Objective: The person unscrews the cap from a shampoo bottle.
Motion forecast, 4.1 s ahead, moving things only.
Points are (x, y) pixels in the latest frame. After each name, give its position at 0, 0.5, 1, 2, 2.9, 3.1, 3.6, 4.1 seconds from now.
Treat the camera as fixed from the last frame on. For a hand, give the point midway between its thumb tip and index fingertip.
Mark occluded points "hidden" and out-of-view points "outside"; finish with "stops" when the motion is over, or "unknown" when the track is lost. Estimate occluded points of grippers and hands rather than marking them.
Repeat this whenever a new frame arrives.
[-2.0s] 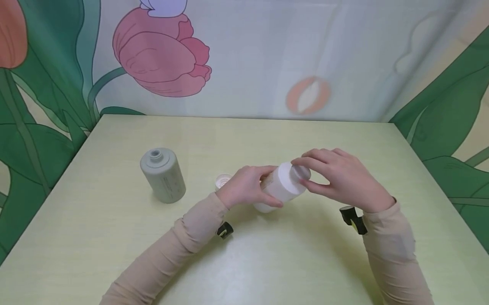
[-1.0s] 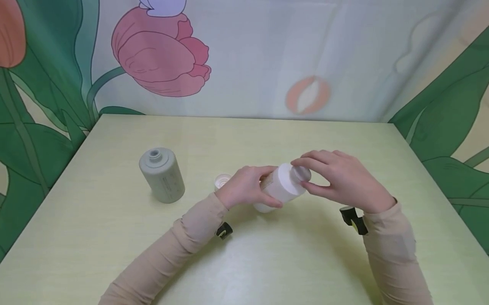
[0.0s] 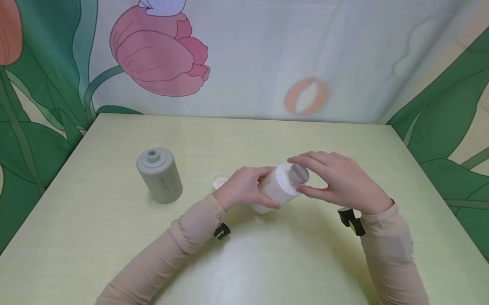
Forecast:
white shampoo bottle: (277, 187) (278, 187) (279, 187) (278, 187) (278, 188) (277, 187) (281, 186) (309, 165)
silver-gray bottle cap: (298, 175) (299, 174) (299, 173) (299, 174) (312, 167) (323, 157) (339, 149) (352, 148)
left hand: (272, 186) (272, 186) (271, 186) (272, 186) (272, 186) (272, 186) (275, 185) (301, 164)
right hand: (285, 174) (286, 175) (285, 174) (285, 174) (298, 169) (310, 160) (319, 152) (331, 151)

